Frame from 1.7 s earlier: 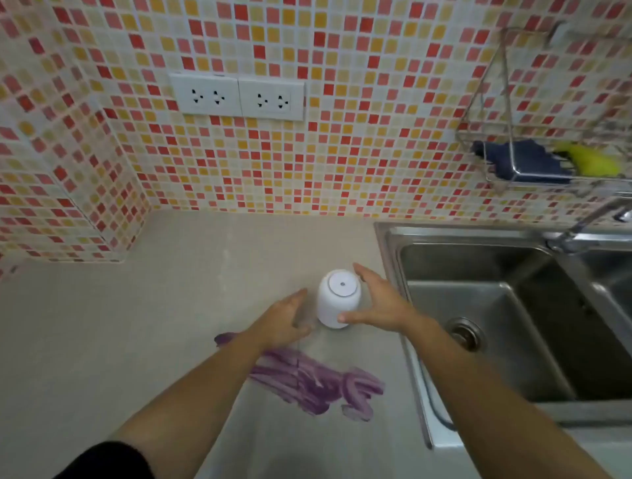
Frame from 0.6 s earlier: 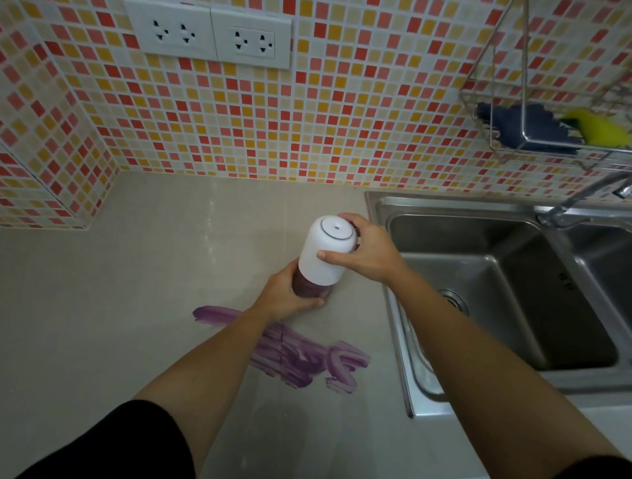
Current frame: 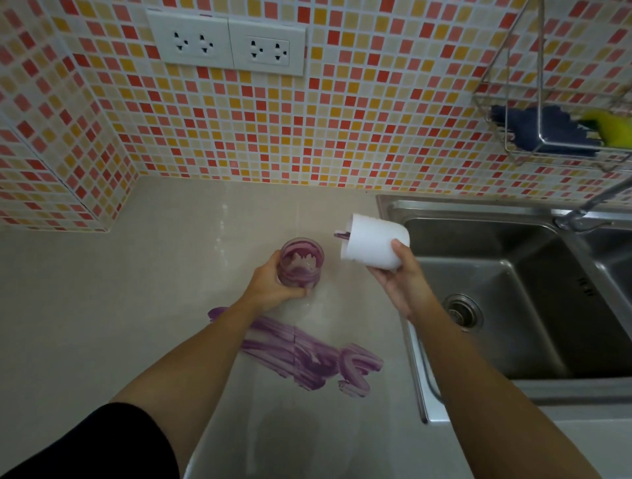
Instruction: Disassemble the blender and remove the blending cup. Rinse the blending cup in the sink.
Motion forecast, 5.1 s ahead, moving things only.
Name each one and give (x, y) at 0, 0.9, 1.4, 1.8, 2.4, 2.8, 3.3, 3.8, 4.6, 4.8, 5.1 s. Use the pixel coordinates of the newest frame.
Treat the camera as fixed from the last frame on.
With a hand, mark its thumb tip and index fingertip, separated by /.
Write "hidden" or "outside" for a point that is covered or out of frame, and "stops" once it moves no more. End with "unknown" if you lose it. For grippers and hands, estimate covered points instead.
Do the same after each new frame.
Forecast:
white blender motor body: (375, 242) (340, 275) (330, 280) stops
clear blending cup: (300, 264) (268, 239) (378, 165) (547, 225) (526, 267) (535, 258) (542, 241) (561, 240) (574, 249) stops
blender blade shaft: (342, 235) (340, 270) stops
chrome faucet lever: (569, 221) (569, 221) (569, 221) (569, 221) (569, 221) (569, 221) (580, 227) (583, 231) (612, 229) stops
left hand: (310, 292)/(297, 256) (283, 268)/(267, 231) (401, 208)/(385, 155) (556, 260)/(537, 206) (510, 274)/(526, 242) (511, 268)/(538, 244) (561, 267)/(534, 234) (574, 269)/(557, 231) (585, 278)/(568, 238) stops
right hand: (387, 247)/(380, 237) (328, 305)/(350, 264) (400, 295)/(411, 248) (544, 278)/(554, 253) (594, 307)/(600, 283) (594, 304)/(602, 283) (590, 254)/(608, 218) (580, 269)/(584, 240) (595, 288)/(593, 266) stops

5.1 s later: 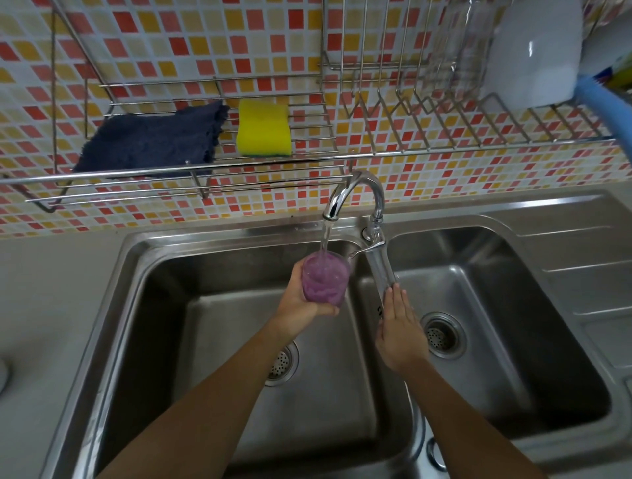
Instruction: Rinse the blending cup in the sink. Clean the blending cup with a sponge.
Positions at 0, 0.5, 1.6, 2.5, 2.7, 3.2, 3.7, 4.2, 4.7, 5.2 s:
clear blending cup: (325, 278) (321, 281) (293, 286) (282, 277) (279, 274) (246, 277) (189, 290) (198, 296) (242, 308) (251, 313)
yellow sponge: (264, 127) (264, 127) (264, 127) (264, 127) (264, 127) (264, 127) (245, 111) (233, 288) (268, 316) (272, 332)
chrome faucet lever: (367, 248) (367, 248) (381, 236) (379, 241) stops
left hand: (336, 316)/(322, 261) (331, 321)/(319, 266) (301, 322)/(288, 268) (248, 296)/(288, 262) (251, 291)/(284, 256) (255, 314)/(247, 252) (204, 336)/(191, 252) (215, 347)/(202, 258) (255, 368)/(234, 272) (256, 361)/(233, 279)
right hand: (384, 320)/(392, 287) (384, 320)/(391, 287) (385, 237)/(390, 231) (387, 326)/(389, 289) (387, 324)/(389, 289) (313, 143)/(320, 115) (227, 111)/(253, 71) (260, 324)/(226, 267) (306, 337)/(276, 338) (286, 343)/(269, 345)

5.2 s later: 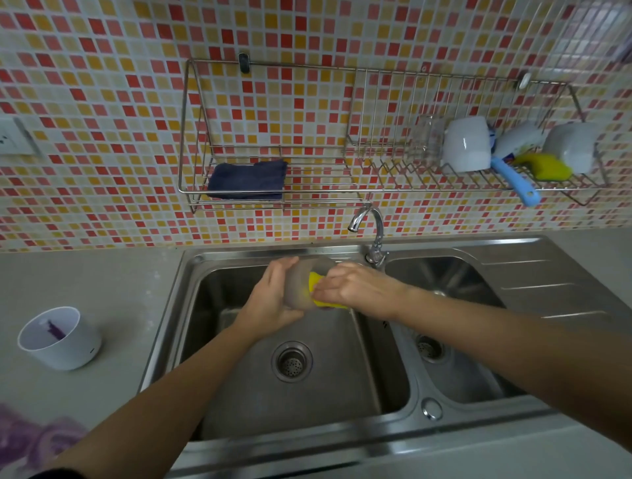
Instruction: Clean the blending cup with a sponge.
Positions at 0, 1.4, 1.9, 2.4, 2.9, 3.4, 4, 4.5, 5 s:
clear blending cup: (306, 282) (320, 299) (326, 292) (328, 294) (320, 295) (332, 308) (329, 294) (328, 296) (312, 275)
yellow sponge: (322, 290) (337, 297) (338, 304) (339, 300) (341, 312) (342, 306) (339, 309) (337, 311) (331, 161)
left hand: (309, 313)/(295, 261) (324, 329)/(313, 262) (328, 320)/(315, 273) (335, 323)/(324, 271) (324, 322)/(310, 273) (335, 335)/(329, 273) (335, 322)/(318, 273) (329, 321)/(315, 271) (318, 299)/(295, 252)
right hand: (331, 296)/(319, 299) (352, 295)/(350, 301) (360, 321)/(345, 315) (357, 311)/(345, 313) (361, 323)/(338, 316) (369, 313)/(370, 319) (360, 324)/(342, 320) (355, 318)/(330, 312) (317, 166)/(330, 140)

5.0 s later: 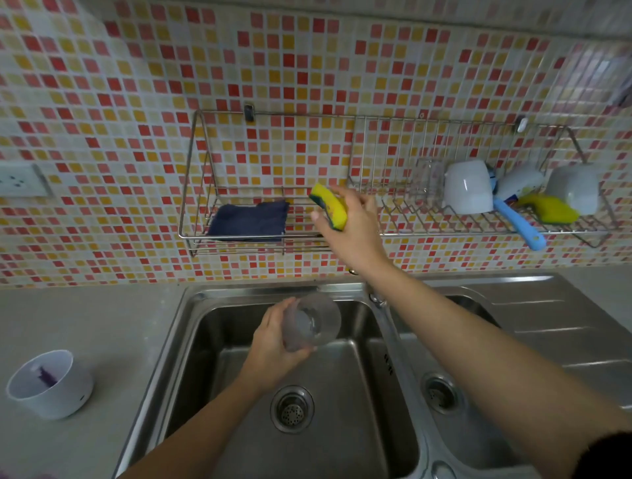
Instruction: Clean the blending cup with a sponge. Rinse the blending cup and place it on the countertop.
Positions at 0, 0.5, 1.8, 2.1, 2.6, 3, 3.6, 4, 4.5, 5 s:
clear blending cup: (311, 321) (266, 293) (372, 278) (377, 275) (365, 291) (371, 290) (376, 293) (373, 291) (366, 288) (369, 295)
yellow sponge: (330, 206) (308, 209) (310, 218) stops
left hand: (316, 347)/(294, 295) (289, 337)/(262, 288) (359, 337)/(337, 299) (364, 325)/(342, 301) (351, 335)/(327, 308) (357, 332)/(335, 307) (357, 336)/(340, 308) (354, 339)/(340, 309) (351, 336)/(333, 306) (350, 340)/(332, 313)
right hand: (315, 213)/(329, 187) (287, 214)/(306, 202) (363, 323)/(362, 295) (374, 334)/(377, 313) (382, 365)/(391, 331) (384, 371)/(391, 332) (381, 368)/(390, 331) (388, 350)/(388, 331) (370, 316)/(361, 303) (385, 309)/(387, 297)

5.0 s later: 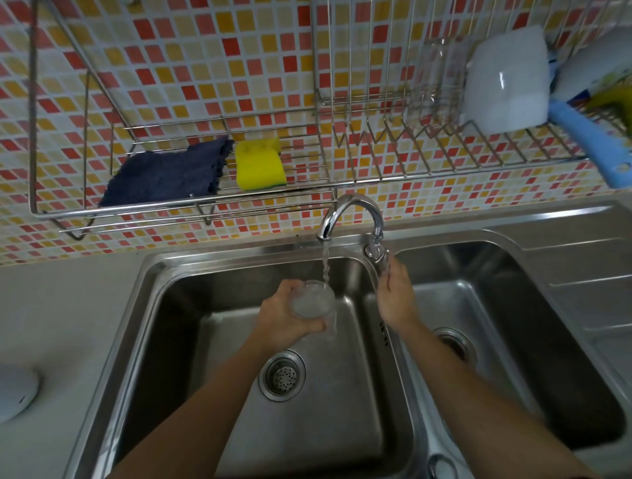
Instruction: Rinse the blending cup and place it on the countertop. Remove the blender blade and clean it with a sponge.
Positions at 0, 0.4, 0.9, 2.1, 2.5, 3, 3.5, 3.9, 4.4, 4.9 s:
white blender motor body: (16, 392) (16, 392) (16, 392) (16, 392) (16, 392) (16, 392) (4, 390) outside outside outside
clear blending cup: (313, 303) (305, 328) (275, 305) outside outside outside stops
blender blade shaft: hidden hidden hidden outside outside outside outside outside outside (143, 327)
left hand: (329, 322)/(307, 286) (302, 346)/(300, 296) (277, 341)/(306, 305) outside outside outside outside outside outside (75, 342)/(82, 343)
right hand: (380, 274)/(383, 256) (382, 340)/(393, 316) (378, 344)/(391, 315) (38, 398)/(83, 349) (43, 409)/(99, 360) outside/(9, 347) outside outside (80, 355)/(82, 306) (218, 164)/(257, 109)

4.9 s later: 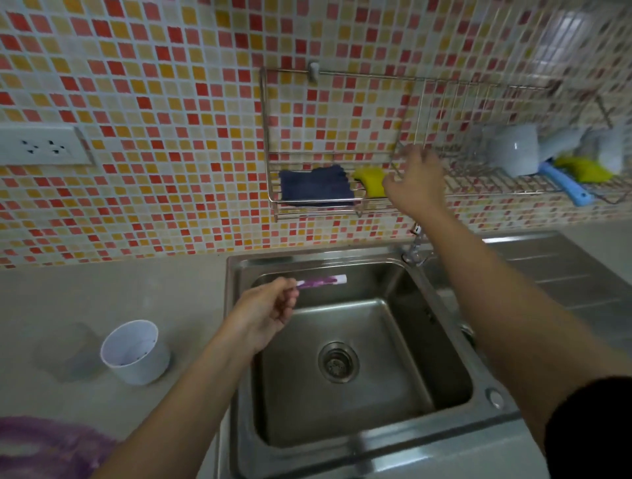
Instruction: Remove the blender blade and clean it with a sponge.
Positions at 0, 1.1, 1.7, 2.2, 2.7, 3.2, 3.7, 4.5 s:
blender blade shaft: (320, 282) (369, 285) (386, 299) (394, 290) (401, 290) (400, 292) (397, 295) (385, 294)
yellow sponge: (371, 181) (441, 205) (405, 279) (414, 275) (426, 274) (425, 276) (427, 276) (412, 285)
left hand: (296, 284)/(300, 285) (367, 296)/(368, 294) (391, 298)/(399, 299) (394, 294)/(400, 291) (407, 290)/(404, 282) (399, 294)/(407, 295) (400, 301)/(416, 304) (403, 294)/(397, 284)
right hand: (386, 178)/(408, 150) (439, 218)/(456, 174) (412, 289)/(403, 260) (423, 278)/(419, 254) (433, 282)/(426, 255) (429, 284)/(425, 255) (427, 290)/(427, 256) (420, 294)/(418, 262)

